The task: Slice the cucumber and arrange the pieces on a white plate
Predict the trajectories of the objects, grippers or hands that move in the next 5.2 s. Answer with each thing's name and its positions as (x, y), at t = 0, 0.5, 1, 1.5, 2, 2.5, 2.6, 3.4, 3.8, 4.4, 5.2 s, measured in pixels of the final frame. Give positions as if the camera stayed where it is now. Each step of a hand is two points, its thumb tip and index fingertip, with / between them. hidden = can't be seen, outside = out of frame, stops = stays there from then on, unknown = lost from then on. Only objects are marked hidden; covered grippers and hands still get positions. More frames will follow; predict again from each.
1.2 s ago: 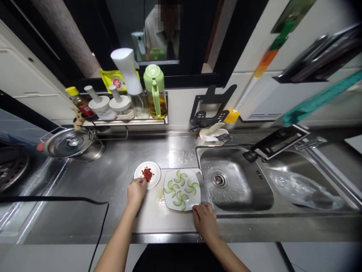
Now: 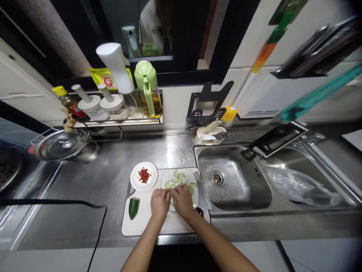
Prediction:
left hand: (168, 191)/(169, 192) (167, 191)/(169, 191) (167, 192)/(168, 192) (143, 185)/(144, 183) (140, 183)/(142, 181) (140, 183)/(142, 184) (140, 183)/(141, 184) (175, 178)/(177, 179) stops
right hand: (173, 194)/(169, 191) (173, 193)/(170, 191) (175, 193)/(171, 190) (179, 194)/(175, 191) (181, 195)/(177, 194) (181, 196)/(177, 195) (181, 196)/(177, 195) (185, 185)/(182, 183) (183, 182)/(180, 180) stops

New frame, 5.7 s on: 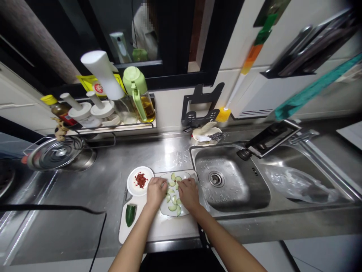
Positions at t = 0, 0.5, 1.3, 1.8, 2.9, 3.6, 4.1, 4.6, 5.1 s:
left hand: (165, 182)/(167, 181) (133, 190)/(132, 188) (134, 188)/(135, 187) (144, 187)/(144, 187) (186, 192)/(187, 194) (186, 192)/(187, 194) (186, 192)/(187, 193) (183, 192)/(183, 193) (141, 192)/(142, 191)
right hand: (180, 187)/(176, 182) (182, 195)/(178, 191) (186, 203)/(182, 199) (191, 203)/(188, 199) (192, 196)/(189, 193) (191, 196)/(188, 192) (192, 196)/(189, 192) (194, 197)/(190, 192) (186, 204)/(182, 200)

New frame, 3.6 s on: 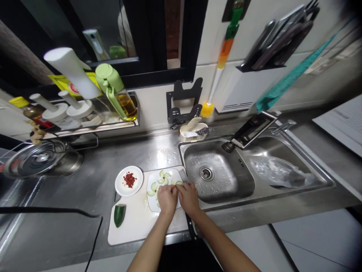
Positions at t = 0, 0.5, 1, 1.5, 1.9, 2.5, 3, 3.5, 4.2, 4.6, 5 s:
left hand: (174, 187)/(176, 189) (175, 187)/(175, 188) (170, 187)/(171, 188) (129, 191)/(131, 190) (127, 188)/(128, 188) (125, 187)/(127, 187) (145, 193)/(147, 194) (162, 202)/(164, 204) (163, 202)/(164, 203) (162, 202)/(165, 202) (159, 200)/(161, 200)
right hand: (179, 190)/(176, 187) (180, 190)/(177, 187) (182, 191)/(178, 187) (173, 198)/(170, 195) (171, 201)/(167, 198) (172, 201)/(168, 197) (176, 201)/(172, 198) (173, 205)/(169, 202) stops

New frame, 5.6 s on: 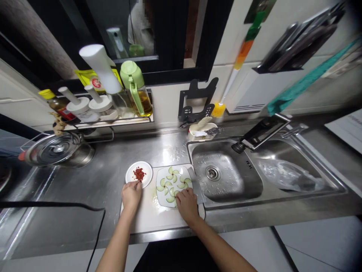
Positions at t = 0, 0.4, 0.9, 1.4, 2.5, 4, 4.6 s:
left hand: (139, 183)/(140, 182) (139, 185)/(141, 183) (142, 184)/(141, 180) (170, 199)/(172, 197) (172, 197)/(173, 198) stops

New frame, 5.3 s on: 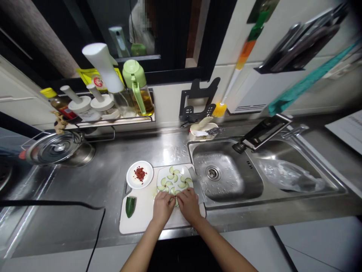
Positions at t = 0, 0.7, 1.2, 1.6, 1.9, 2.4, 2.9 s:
square white plate with cucumber slices: (175, 186) (175, 186) (176, 186) (175, 186) (175, 186) (169, 186) (164, 191)
left hand: (173, 197)/(174, 198) (160, 197)/(161, 192) (163, 196)/(161, 193) (165, 197)/(162, 192) (163, 197)/(161, 192) (155, 199)/(154, 193) (149, 205)/(148, 198)
right hand: (178, 197)/(177, 198) (189, 197)/(186, 194) (196, 194)/(193, 188) (196, 192)/(191, 188) (195, 191)/(190, 188) (191, 191)/(187, 188) (187, 194)/(185, 193)

